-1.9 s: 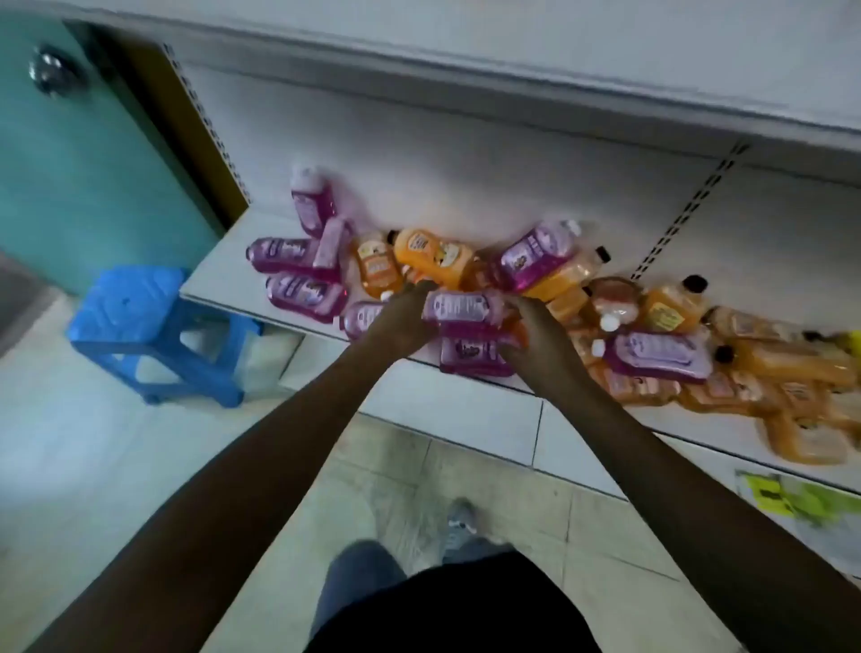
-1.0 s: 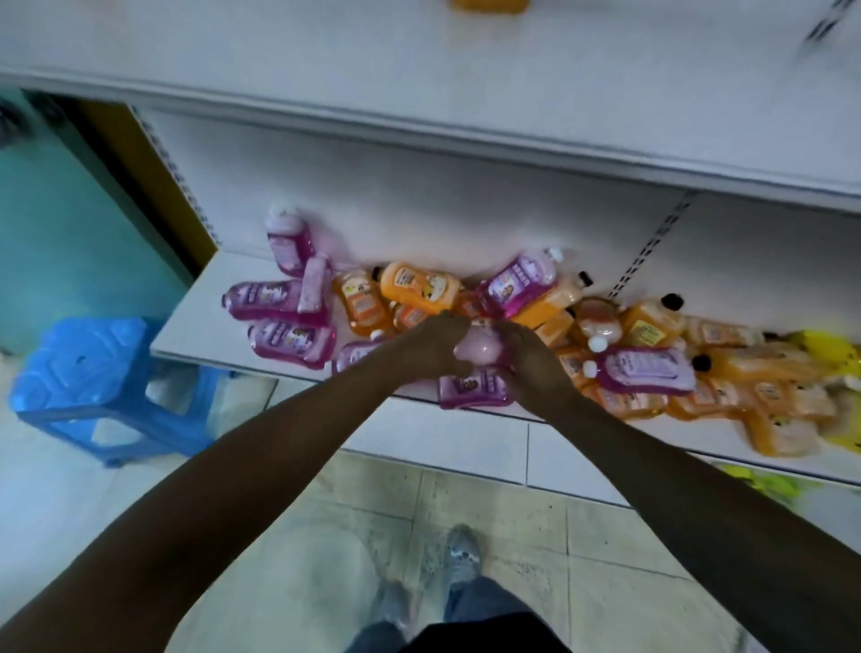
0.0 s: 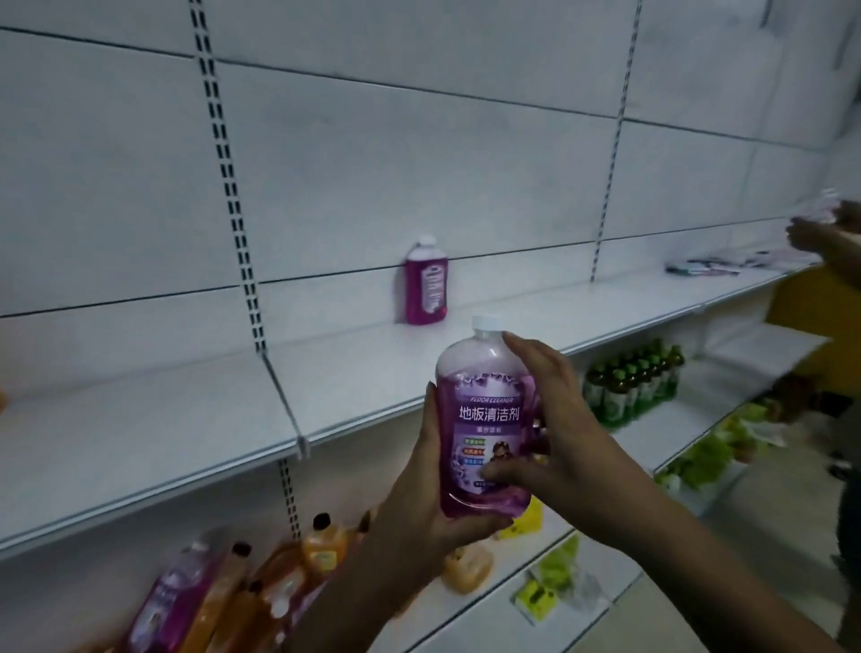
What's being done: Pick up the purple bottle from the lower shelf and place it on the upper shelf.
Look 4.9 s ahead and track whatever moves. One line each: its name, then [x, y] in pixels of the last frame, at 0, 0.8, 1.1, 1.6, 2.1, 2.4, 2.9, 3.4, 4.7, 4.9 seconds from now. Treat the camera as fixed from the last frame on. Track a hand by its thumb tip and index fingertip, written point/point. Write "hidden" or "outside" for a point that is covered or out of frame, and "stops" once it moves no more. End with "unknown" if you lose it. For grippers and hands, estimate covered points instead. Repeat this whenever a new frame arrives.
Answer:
purple bottle with white cap: [484, 424] [483, 291] [461, 281] stops
purple bottle with white cap: [338, 593] [338, 593] [338, 593] [338, 593] [338, 593] [338, 595] [342, 593] [424, 520] [560, 303] [541, 297]
left hand: [511, 504]/[455, 373] [491, 342]/[482, 314] [490, 344]/[486, 319] [483, 320]/[451, 301] [421, 517]/[386, 499] [337, 620]/[294, 595] [337, 630]/[311, 581] [425, 542]/[369, 509] [591, 335]/[552, 273] [548, 329]/[522, 291]
right hand: [481, 468]/[506, 333] [492, 298]/[490, 248] [471, 279]/[463, 243] [492, 284]/[488, 232] [473, 495]/[446, 467] [377, 602]/[349, 566] [369, 597]/[336, 563] [462, 543]/[436, 522] [568, 319]/[584, 245] [552, 314]/[560, 251]

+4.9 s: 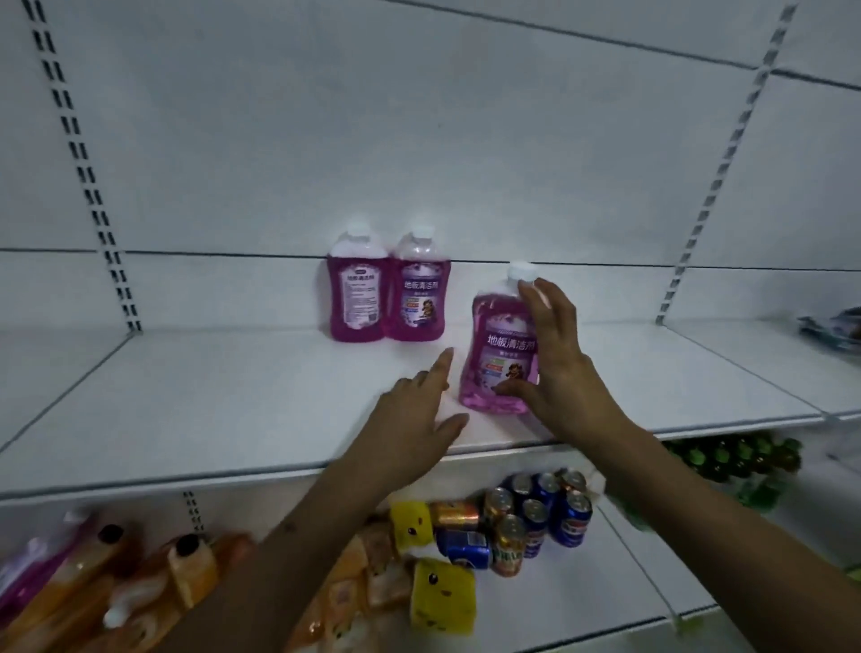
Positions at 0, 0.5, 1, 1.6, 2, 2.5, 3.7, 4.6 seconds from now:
purple bottle with white cap: [502, 347] [482, 296] [477, 289] stops
purple bottle with white cap: outside outside outside outside outside outside outside [541, 379]
left hand: [469, 410]/[450, 338] [450, 394]/[446, 362] [386, 443]/[404, 412] outside outside outside unknown
right hand: [497, 383]/[518, 287] [478, 322]/[493, 251] [436, 343]/[435, 273] outside outside outside outside [515, 396]/[531, 298]

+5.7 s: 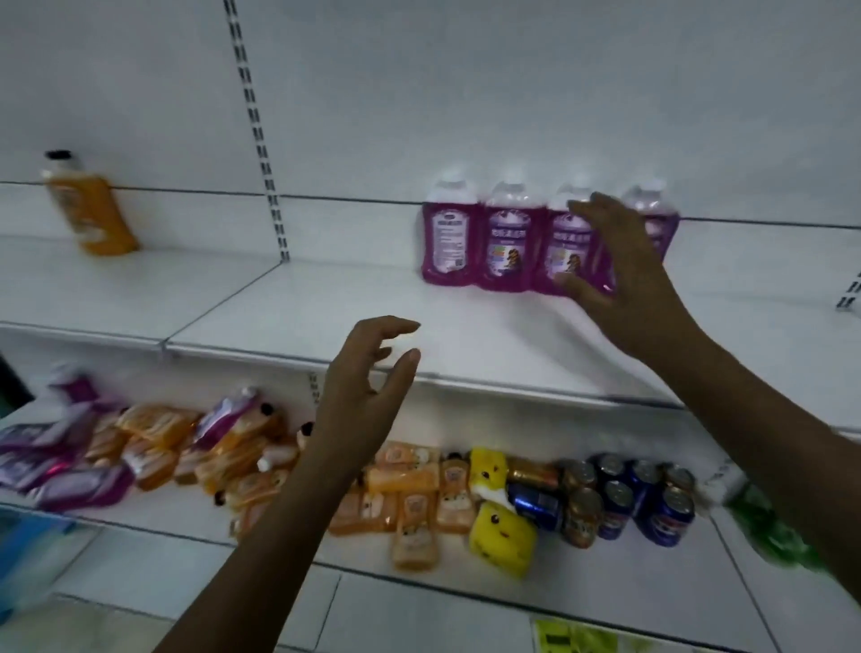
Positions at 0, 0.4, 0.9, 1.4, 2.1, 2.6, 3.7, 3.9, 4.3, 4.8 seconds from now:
purple bottle with white cap: [225, 417] [225, 417] [225, 417] [221, 417] [205, 405] [101, 462] [550, 420] [603, 352] [662, 321] [714, 260]
left hand: [415, 353]/[421, 326] [106, 543]/[122, 493] outside [176, 445]/[164, 423] [173, 430]/[154, 407] outside/[45, 412] [520, 519]/[490, 319] [590, 420]/[557, 274] [654, 370]/[625, 266] [618, 341]/[606, 300]
right hand: [557, 277]/[572, 213] [163, 530]/[162, 472] [93, 602]/[80, 567] [212, 418]/[224, 391] [160, 408]/[184, 364] [24, 449]/[69, 389] [505, 452]/[546, 311] [571, 384]/[606, 251] [661, 342]/[681, 240] [713, 283]/[736, 212]

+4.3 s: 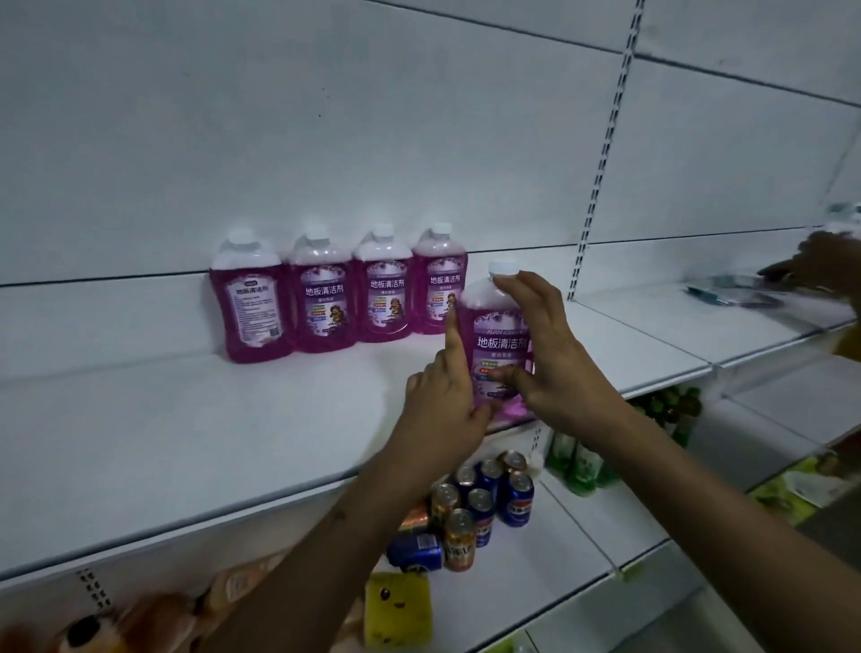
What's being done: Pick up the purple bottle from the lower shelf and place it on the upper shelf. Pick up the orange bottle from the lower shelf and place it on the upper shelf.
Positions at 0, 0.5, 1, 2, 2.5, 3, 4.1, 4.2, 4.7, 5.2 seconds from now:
purple bottle with white cap: [495, 347] [501, 283] [497, 282] hidden hidden hidden hidden hidden hidden hidden
orange bottle with black cap: [237, 635] [237, 635] [237, 635] [237, 635] [256, 617] outside outside outside outside outside
left hand: [505, 393]/[457, 308] [466, 374]/[443, 339] [426, 380]/[429, 350] outside [240, 647]/[229, 602] outside unknown
right hand: [502, 367]/[498, 280] [505, 301]/[504, 244] [483, 274]/[488, 220] [277, 640]/[264, 596] [283, 622]/[257, 584] outside unknown

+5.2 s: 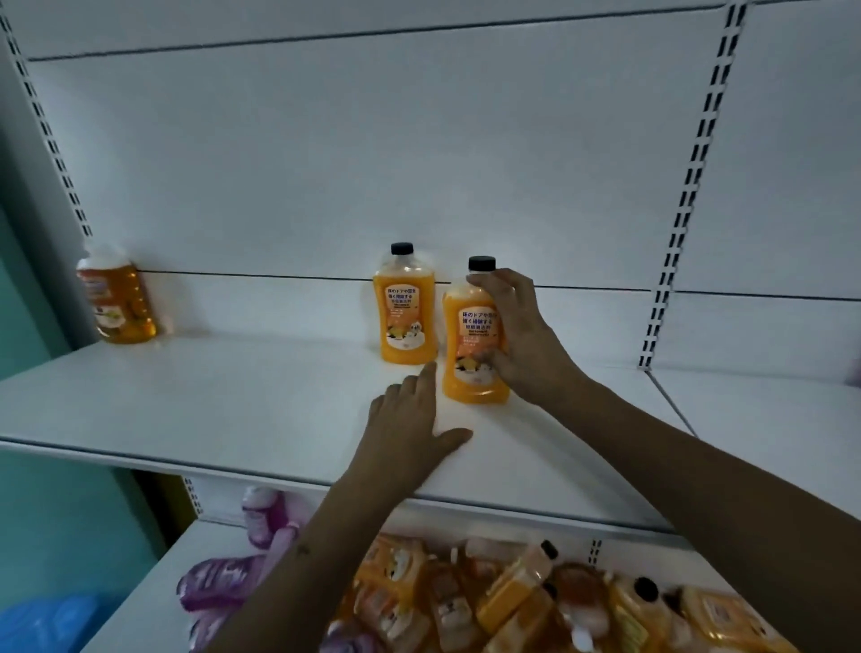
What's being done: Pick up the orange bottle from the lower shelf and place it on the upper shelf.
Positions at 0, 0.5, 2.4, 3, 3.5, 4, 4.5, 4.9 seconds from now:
orange bottle with black cap: [476, 334] [472, 308] [457, 313] stops
orange bottle with black cap: [639, 617] [639, 617] outside outside [717, 432] [560, 340] [556, 323] [556, 323]
left hand: [475, 421]/[437, 352] [470, 408]/[462, 367] outside outside [742, 514]/[657, 376] [610, 465]/[539, 439] [607, 462]/[566, 423] outside
right hand: [480, 351]/[473, 281] [454, 324]/[471, 261] outside/[796, 628] outside [719, 441]/[746, 340] [559, 355]/[560, 286] [564, 314]/[572, 236] outside

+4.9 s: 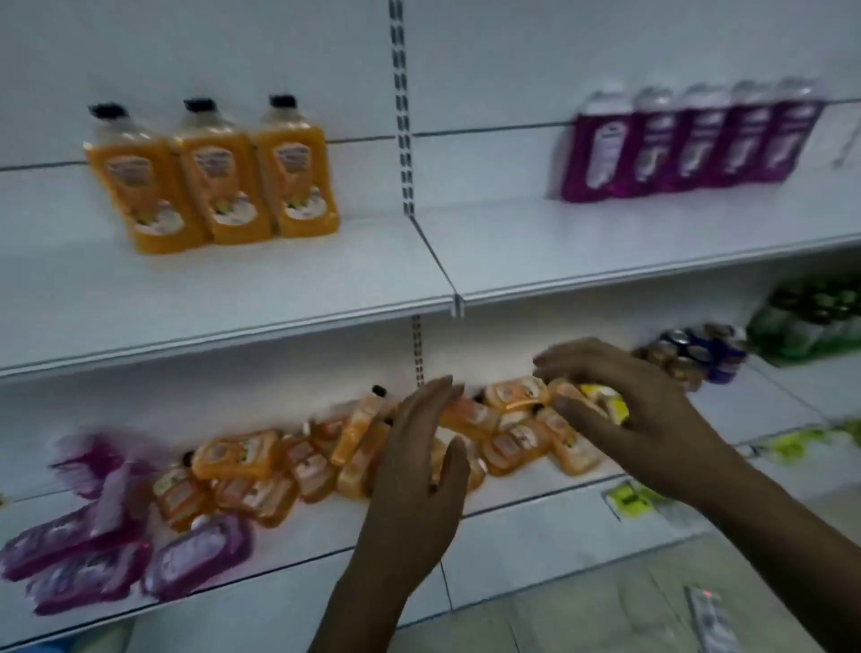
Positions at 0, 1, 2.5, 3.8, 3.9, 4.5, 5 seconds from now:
clear orange bottle with white cap: [515, 446] [512, 446] outside outside outside outside outside
left hand: [464, 438]/[470, 385] [509, 476]/[486, 432] [26, 560]/[91, 422] outside outside outside outside
right hand: [553, 401]/[533, 378] [546, 455]/[520, 428] outside outside outside outside outside

